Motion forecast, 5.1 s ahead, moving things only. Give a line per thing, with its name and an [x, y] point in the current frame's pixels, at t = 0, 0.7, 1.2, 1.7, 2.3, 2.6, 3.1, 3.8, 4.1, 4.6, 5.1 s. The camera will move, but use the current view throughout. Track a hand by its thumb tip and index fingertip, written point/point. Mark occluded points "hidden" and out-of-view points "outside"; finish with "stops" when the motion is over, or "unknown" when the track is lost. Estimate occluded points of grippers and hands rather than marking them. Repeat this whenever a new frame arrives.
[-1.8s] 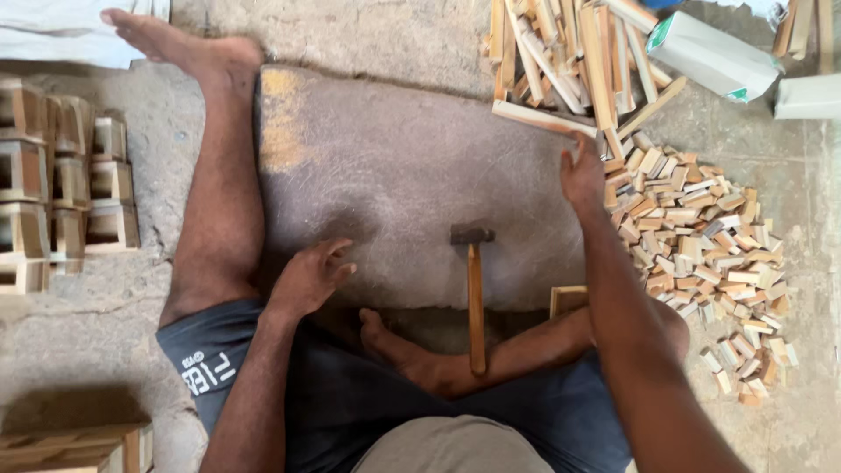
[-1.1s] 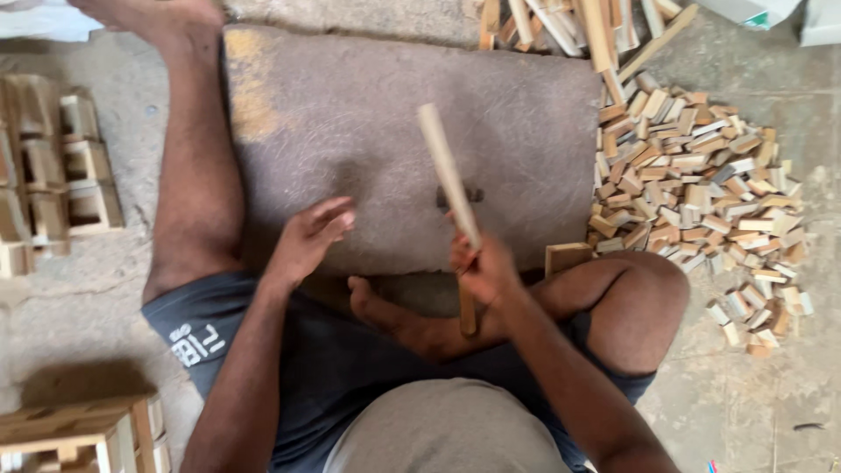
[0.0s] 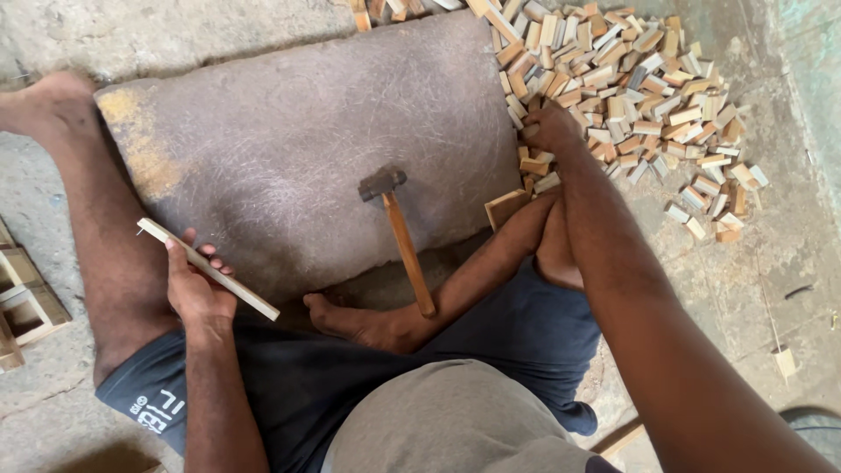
hammer with wooden handle: [405, 243] [405, 243] [405, 243] [405, 243] [382, 232] [356, 251] [405, 278] [393, 283] stops
long pale wooden slat: [208, 269] [190, 278] [197, 248] [235, 258] [230, 261] [229, 261] [266, 229] [274, 238] [267, 243] [109, 261] [219, 254]
small wooden block: [534, 110] [354, 201] [294, 228] [302, 228] [255, 225] [231, 223] [190, 219] [206, 229] [194, 236] [191, 292] hidden
small wooden block: hidden hidden hidden hidden hidden hidden hidden [527, 111] [472, 143] [317, 213] [299, 224]
left hand: [163, 242]/[191, 230] [142, 247]/[151, 227] [257, 216]/[243, 191] [300, 235]/[291, 213] [294, 239]/[288, 223] [295, 240]/[282, 224] [199, 229]/[183, 229] [215, 231]/[186, 232] [305, 247]/[288, 212] [88, 231]/[53, 197] [290, 242]/[284, 216]
right hand: [533, 144]/[526, 120] [358, 199]/[342, 186] [297, 238]/[288, 216] [307, 239]/[295, 214] [394, 281]/[403, 266] [371, 271]/[376, 260] [418, 285]/[422, 266] [523, 110]/[525, 112] [481, 145]/[473, 125] [303, 230]/[295, 210] [297, 239]/[296, 225]

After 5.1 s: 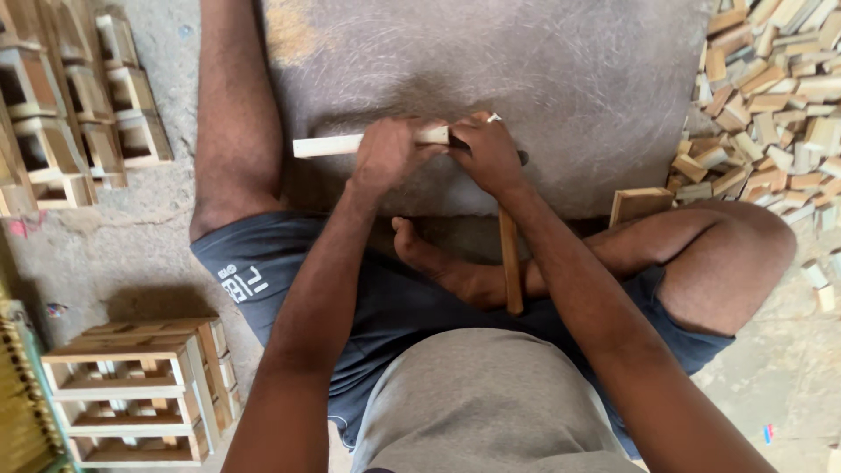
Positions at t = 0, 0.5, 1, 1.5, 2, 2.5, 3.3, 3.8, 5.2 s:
hammer with wooden handle: [509, 234] [509, 234] [591, 186] [519, 184] [513, 225] [513, 225] [513, 225] [514, 215] [556, 177]
long pale wooden slat: [369, 141] [385, 144] [377, 140] [370, 132] [387, 120] [394, 131] stops
small wooden block: [449, 137] [456, 139] [456, 127] [457, 115] [457, 103] [463, 118] [463, 118] [478, 117] [473, 135]
long wooden slat with orange edge: outside outside outside outside outside outside [377, 110] [400, 127] [398, 126]
left hand: [442, 153]/[444, 123] [449, 149]/[451, 124] [446, 148]/[443, 127] [452, 146]/[450, 124] [339, 143]/[336, 111] [339, 99]/[321, 69] [455, 108]/[445, 84] [474, 128]/[465, 102] [461, 165]/[464, 111]
right hand: [446, 152]/[449, 137] [474, 163]/[495, 120] [534, 258]/[542, 239] [513, 224]/[524, 216] outside [664, 56]/[654, 27] [548, 188]/[543, 179] [500, 222]/[517, 206] [536, 191]/[540, 202]

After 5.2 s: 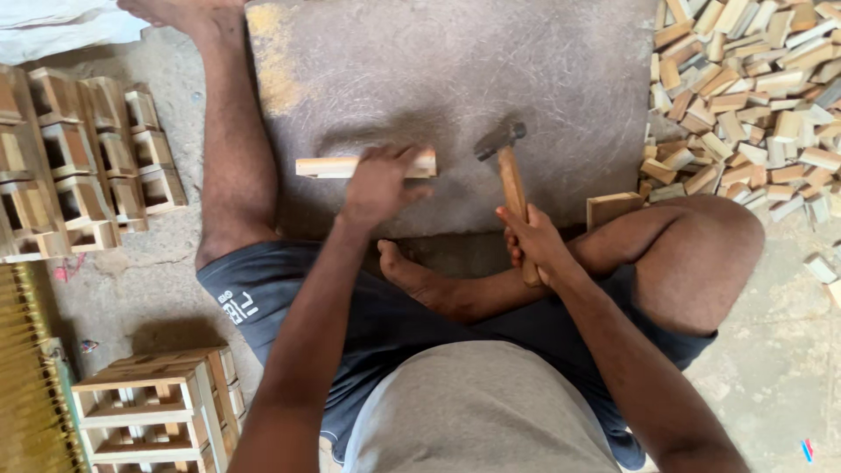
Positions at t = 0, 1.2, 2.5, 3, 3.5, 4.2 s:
hammer with wooden handle: [515, 197] [493, 197] [530, 168] [502, 240] stops
long pale wooden slat: [365, 171] [369, 159] [370, 159] [431, 196] [144, 320] [128, 440]
small wooden block: hidden hidden hidden [456, 269] [272, 310] hidden
small wooden block: [431, 166] hidden hidden [386, 116] [10, 375] hidden
long wooden slat with orange edge: [364, 164] [382, 165] [371, 172] [401, 215] [100, 395] hidden
left hand: [426, 194]/[420, 145] [432, 158]/[434, 136] [432, 169]/[437, 129] [365, 149]/[374, 118] [147, 326]/[118, 344] [116, 370]/[36, 399]
right hand: [499, 212]/[508, 222] [476, 214]/[478, 223] [510, 205]/[524, 205] [437, 263]/[427, 235] [400, 272]/[393, 245] [431, 282]/[435, 271]

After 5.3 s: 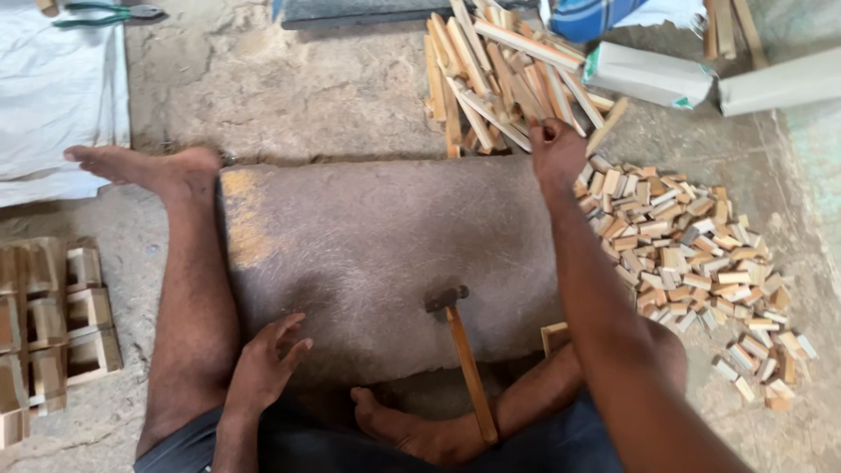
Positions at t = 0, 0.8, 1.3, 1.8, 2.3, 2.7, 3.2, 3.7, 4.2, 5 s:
hammer with wooden handle: [467, 361] [467, 361] [467, 361] [467, 361] [467, 361] [467, 361] [467, 361] [467, 361] [614, 449] [458, 384]
long pale wooden slat: hidden [317, 364] [273, 335] [283, 324] [280, 326] [293, 332] [315, 328] [316, 331] [313, 333] [354, 317]
small wooden block: hidden hidden hidden [390, 332] [374, 313] [379, 318] [382, 311] hidden hidden [300, 304]
left hand: [310, 340]/[301, 311] [296, 331]/[322, 309] [236, 304]/[262, 281] [247, 292]/[258, 270] [249, 288]/[255, 266] [352, 308]/[339, 283] [379, 323]/[376, 301] [379, 322]/[374, 303] [377, 326]/[372, 308] [303, 315]/[287, 318]
right hand: [534, 124]/[548, 128] [604, 260]/[600, 256] unknown

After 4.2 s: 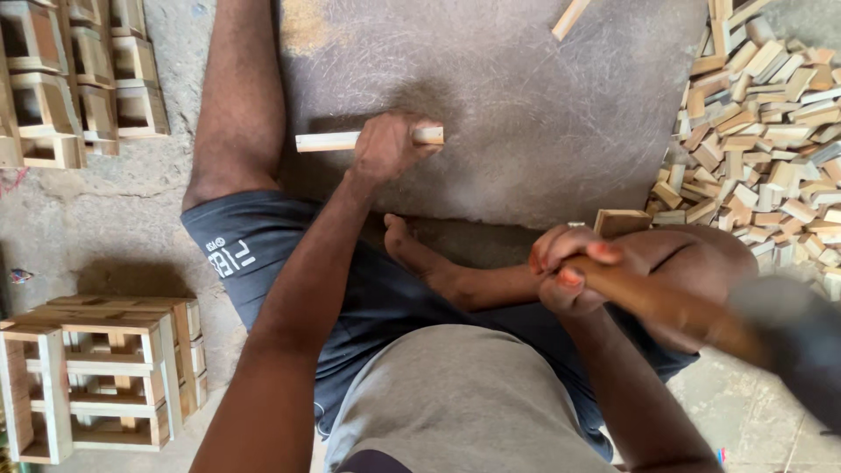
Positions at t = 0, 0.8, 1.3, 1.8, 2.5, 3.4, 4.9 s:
hammer with wooden handle: [677, 313] [498, 234] stops
long pale wooden slat: [369, 139] [411, 139] [439, 142] [356, 82] [333, 94] [376, 134] [405, 114]
small wooden block: hidden [358, 109] [395, 116] [370, 130] hidden hidden [333, 114]
small wooden block: hidden hidden [669, 143] [501, 163] [444, 118] [446, 137] [480, 103]
left hand: [437, 148]/[436, 127] [359, 122]/[342, 121] [426, 124]/[413, 96] [353, 55]/[358, 23] [371, 71]/[360, 33] [439, 148]/[436, 126] [343, 120]/[342, 101]
right hand: [549, 265]/[566, 240] [647, 189]/[646, 173] [703, 137]/[680, 124] [507, 149]/[520, 126] [438, 137]/[442, 113] [442, 150]/[444, 125] [536, 118]/[545, 108]

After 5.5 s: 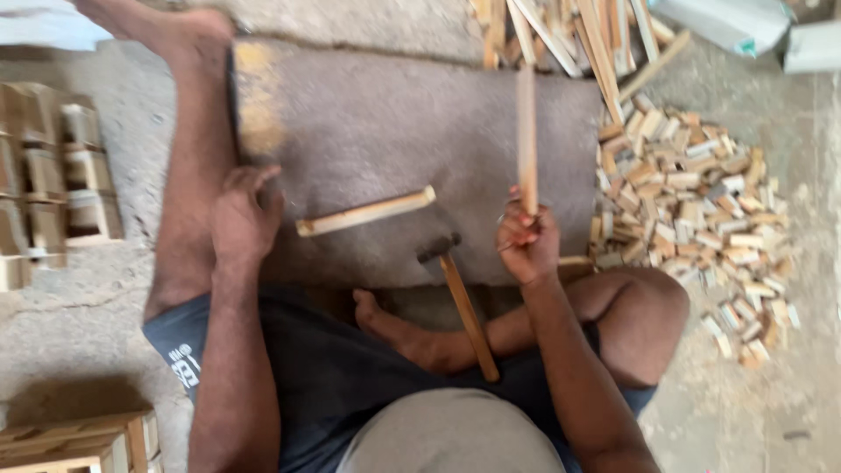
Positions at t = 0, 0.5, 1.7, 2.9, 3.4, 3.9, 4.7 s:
hammer with wooden handle: [463, 309] [463, 309] [460, 283] [487, 266] [475, 263] [482, 250] [559, 289]
long pale wooden slat: [367, 214] [367, 214] [358, 215] [372, 211] [343, 205] [358, 214] [352, 215]
small wooden block: [305, 227] [305, 227] [286, 223] hidden hidden hidden hidden
long tan wooden slat: [528, 142] [409, 205] [371, 209] [373, 203] [345, 217] hidden hidden
left hand: [283, 199]/[278, 169] [425, 219]/[401, 169] [420, 201]/[417, 180] [304, 188]/[302, 169] [417, 205]/[401, 198] [425, 214]/[416, 197] [421, 215]/[410, 198]
right hand: [532, 197]/[516, 187] [519, 235]/[487, 245] [447, 292]/[456, 280] [475, 276]/[482, 281] [472, 283]/[482, 294] [472, 273]/[476, 281] [505, 290]/[510, 289]

